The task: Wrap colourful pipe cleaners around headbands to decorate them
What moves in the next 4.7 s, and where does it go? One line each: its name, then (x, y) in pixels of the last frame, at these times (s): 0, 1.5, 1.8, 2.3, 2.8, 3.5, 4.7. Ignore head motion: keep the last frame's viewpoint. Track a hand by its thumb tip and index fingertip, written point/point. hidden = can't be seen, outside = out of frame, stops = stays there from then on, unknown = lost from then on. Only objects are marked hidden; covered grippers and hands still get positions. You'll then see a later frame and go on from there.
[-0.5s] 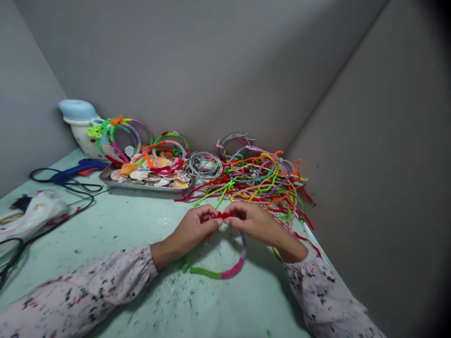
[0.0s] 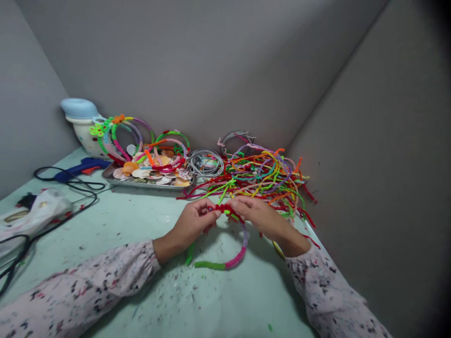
multicoloured wrapped headband with red trim: (221, 237) (220, 220) (219, 220) (218, 220) (218, 222) (220, 218) (211, 212)
left hand: (222, 212)/(216, 216) (208, 194)/(209, 199) (208, 194)/(208, 200) (212, 198)/(211, 196) (211, 198)/(208, 197) (211, 199)/(211, 201) (203, 184)/(204, 188)
right hand: (231, 205)/(228, 213) (233, 202)/(232, 207) (232, 203)/(232, 207) (232, 203)/(232, 208) (231, 204)/(231, 208) (235, 201)/(234, 205) (231, 208)/(226, 206)

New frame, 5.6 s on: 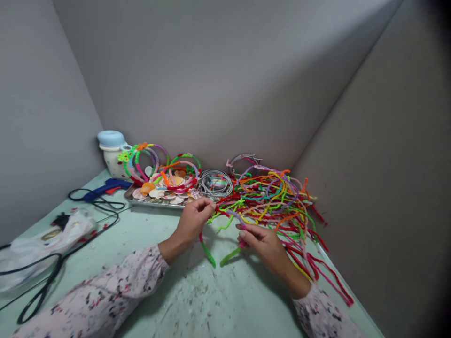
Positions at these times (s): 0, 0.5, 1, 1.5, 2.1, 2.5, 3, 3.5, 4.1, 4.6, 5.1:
left hand: (217, 205)/(216, 211) (222, 213)/(220, 211) (221, 214)/(220, 214) (223, 217)/(221, 218) (222, 214)/(221, 215) (226, 217)/(222, 216) (226, 216)/(223, 214) (219, 209)/(220, 215) (219, 208)/(217, 214) (222, 211)/(218, 210) (222, 214)/(219, 214)
right hand: (242, 232)/(238, 238) (241, 230)/(237, 222) (231, 213)/(226, 213) (229, 213)/(231, 219) (230, 213)/(225, 210) (226, 211)/(222, 211) (227, 211)/(223, 210) (225, 216)/(222, 217) (222, 214)/(217, 215) (224, 210)/(221, 210) (227, 204)/(223, 211)

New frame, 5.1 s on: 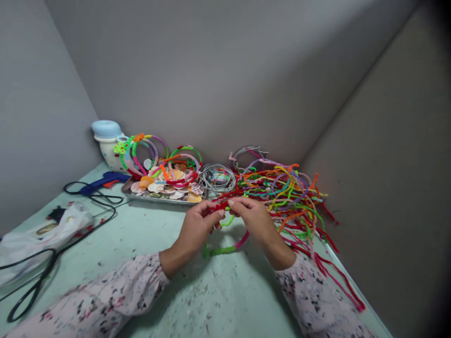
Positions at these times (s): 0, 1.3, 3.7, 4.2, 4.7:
multicoloured wrapped headband with red trim: (226, 228) (226, 228) hidden (151, 157) (155, 155)

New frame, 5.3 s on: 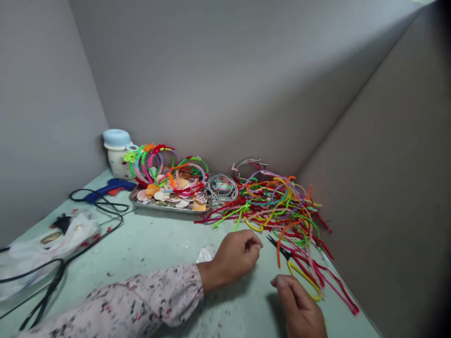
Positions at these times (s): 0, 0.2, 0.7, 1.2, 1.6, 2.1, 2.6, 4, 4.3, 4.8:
bare grey headband: hidden hidden hidden hidden (228, 187) (257, 241) (264, 236) (257, 227) (261, 236) (258, 242)
left hand: (256, 247)/(261, 250) (268, 242)/(274, 245) (267, 238)/(273, 241) (229, 201)/(228, 200) (227, 189)/(226, 191) (267, 243)/(267, 244) (243, 227)/(243, 220) (235, 227)/(235, 218) (242, 220)/(245, 221) (242, 222)/(243, 228)
right hand: (279, 280)/(273, 289) (280, 279)/(277, 292) (286, 270)/(280, 285) (287, 283)/(280, 298) (283, 283)/(278, 299) (306, 263)/(290, 245) (287, 234)/(275, 232) (283, 242)/(280, 227) (277, 243)/(272, 228) (276, 244)/(270, 232)

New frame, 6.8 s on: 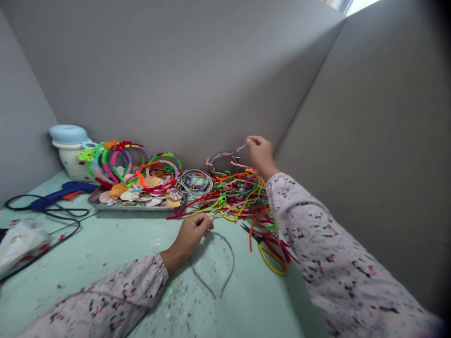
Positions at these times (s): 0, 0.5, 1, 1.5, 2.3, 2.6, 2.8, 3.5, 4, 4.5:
bare grey headband: (212, 259) (213, 264) (220, 263) stops
lavender pipe cleaner: (245, 146) (268, 161) (252, 204) (250, 201) stops
left hand: (213, 217)/(212, 229) (209, 213)/(211, 215) (222, 231)/(223, 222) (221, 229)/(224, 230) (222, 239)/(219, 244) (223, 238)/(224, 240) (223, 235)/(224, 240) (224, 235)/(221, 244) (226, 236)/(226, 244) (223, 235)/(222, 238)
right hand: (250, 140)/(247, 140) (257, 170)/(253, 166) (233, 221)/(237, 223) (228, 226)/(227, 223) (230, 224)/(231, 231) (233, 222)/(234, 228) stops

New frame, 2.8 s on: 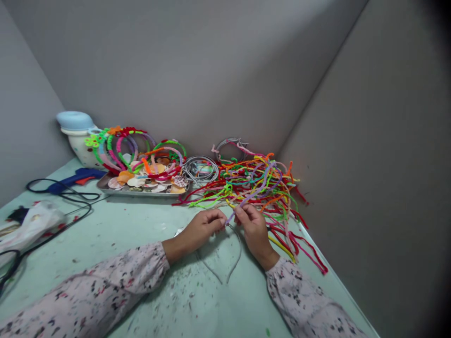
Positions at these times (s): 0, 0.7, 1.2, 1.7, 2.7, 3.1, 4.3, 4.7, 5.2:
lavender pipe cleaner: (259, 189) (258, 186) (257, 185) (258, 186) (262, 197) (263, 196) (262, 195) (256, 188) (242, 182)
left hand: (226, 222)/(227, 227) (227, 222)/(224, 231) (229, 223)/(229, 231) (226, 222)/(225, 225) (222, 220)/(220, 222) (221, 223)/(219, 228) (224, 221)/(223, 229) (223, 230)/(222, 235) (221, 220)/(220, 229)
right hand: (238, 208)/(239, 216) (237, 209)/(238, 218) (238, 207)/(239, 217) (238, 208)/(239, 217) (238, 208)/(237, 215) (239, 208)/(239, 218) (239, 207)/(239, 219) (235, 209)/(238, 221) (231, 213)/(226, 212)

